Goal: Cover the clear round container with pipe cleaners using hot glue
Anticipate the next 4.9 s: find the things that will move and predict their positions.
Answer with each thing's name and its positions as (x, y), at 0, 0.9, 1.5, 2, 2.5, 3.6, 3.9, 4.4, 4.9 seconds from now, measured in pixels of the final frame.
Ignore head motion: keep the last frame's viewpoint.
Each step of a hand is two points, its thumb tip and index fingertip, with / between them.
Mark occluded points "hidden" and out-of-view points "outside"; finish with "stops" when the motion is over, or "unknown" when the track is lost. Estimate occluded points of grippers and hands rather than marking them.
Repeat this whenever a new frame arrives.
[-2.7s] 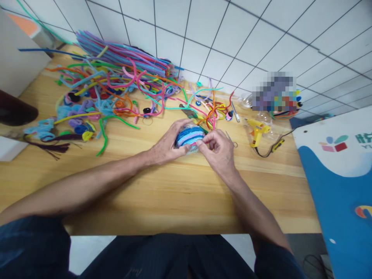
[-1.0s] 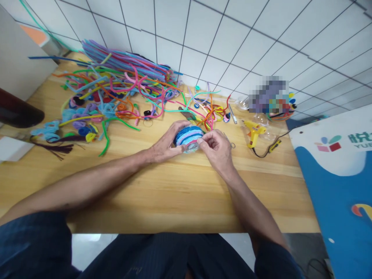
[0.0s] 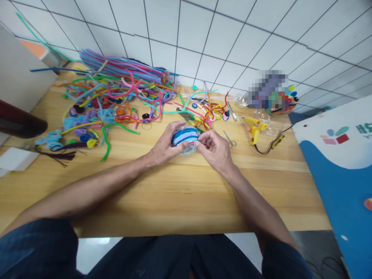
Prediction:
left hand: (190, 145)/(187, 125) (187, 145)/(185, 125) (187, 144)/(183, 125) (189, 146)/(184, 126) (189, 146)/(185, 126) (186, 151)/(185, 128) (186, 151)/(188, 128) (188, 152)/(194, 133) (188, 152)/(192, 131)
right hand: (196, 142)/(199, 142) (197, 139)/(199, 139) (195, 139)/(198, 144) (195, 141)/(199, 144) (192, 141)/(199, 145) (192, 143)/(198, 145) (194, 143)/(200, 145) (196, 147)/(204, 149) (196, 146)/(202, 148)

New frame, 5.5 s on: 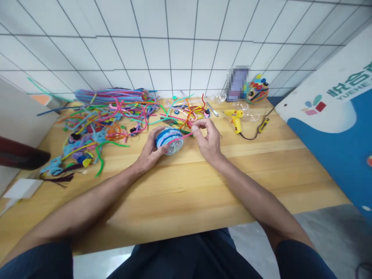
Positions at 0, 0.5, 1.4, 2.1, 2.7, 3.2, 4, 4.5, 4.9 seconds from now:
pink pipe cleaner: (188, 135) (177, 122) (181, 133) (183, 131) (184, 134) (183, 135) (181, 136) (183, 141) (182, 142)
left hand: (169, 147)/(165, 128) (160, 137)/(160, 127) (171, 147)/(164, 128) (170, 146)/(166, 127) (171, 146)/(164, 129) (170, 145)/(163, 129) (171, 143)/(163, 130) (173, 148)/(165, 131) (174, 149)/(166, 131)
right hand: (194, 125)/(194, 128) (186, 129)/(189, 138) (181, 147)/(174, 138) (178, 153)/(169, 139) (176, 154)/(167, 140) (179, 151)/(171, 138) (177, 154)/(170, 138) (184, 142)/(178, 139) (180, 143)/(180, 145)

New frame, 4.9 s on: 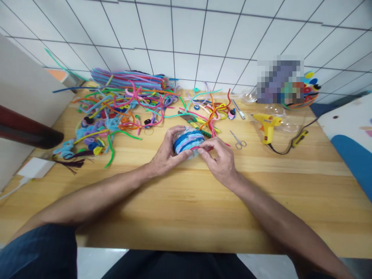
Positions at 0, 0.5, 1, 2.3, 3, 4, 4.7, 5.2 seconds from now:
yellow hot glue gun: (268, 123) (268, 123) (268, 123) (268, 123) (268, 123) (268, 123) (268, 123) (274, 117)
pink pipe cleaner: (201, 146) (204, 144) (201, 145) (204, 144) (205, 145) (204, 131) (205, 129) (205, 128)
left hand: (191, 153)/(185, 131) (191, 156)/(187, 132) (193, 153)/(184, 133) (191, 157)/(192, 128) (189, 158)/(191, 128) (189, 150)/(185, 125) (187, 144)/(184, 128) (186, 142)/(183, 128)
right hand: (199, 148)/(198, 149) (198, 148)/(202, 148) (196, 148)/(200, 149) (200, 147)/(203, 148) (200, 148)/(204, 148) (197, 154)/(198, 133) (272, 127)/(282, 123) (264, 125)/(266, 126)

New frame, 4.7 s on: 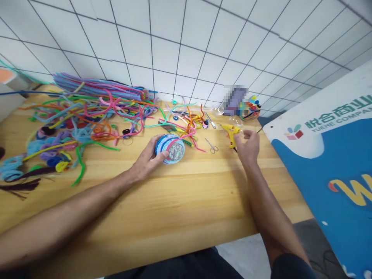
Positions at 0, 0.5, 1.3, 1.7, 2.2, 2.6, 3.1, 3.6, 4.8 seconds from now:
yellow hot glue gun: (231, 132) (235, 127) (193, 146) (190, 144) (192, 146) (192, 145) (194, 145) (194, 147) (194, 149)
right hand: (234, 134)/(241, 131) (230, 133)/(231, 134) (196, 153)/(191, 147) (196, 152)/(192, 146) (197, 154)/(191, 149) (196, 154)/(191, 148) (198, 152)/(192, 148) (196, 154)/(190, 149) (194, 156)/(191, 154)

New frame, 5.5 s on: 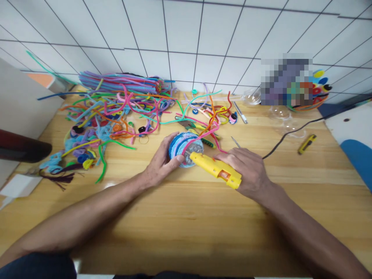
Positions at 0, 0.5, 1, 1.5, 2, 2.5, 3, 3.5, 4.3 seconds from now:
yellow hot glue gun: (216, 169) (216, 167) (222, 162) (223, 163) (220, 163) (221, 159) (217, 160) (222, 159) (219, 161)
right hand: (217, 168)/(212, 161) (216, 166)/(212, 159) (224, 158)/(217, 155) (222, 160)/(216, 157) (220, 159)/(215, 153) (222, 155)/(216, 149) (221, 157)/(212, 145) (227, 154)/(219, 144) (224, 156)/(217, 146)

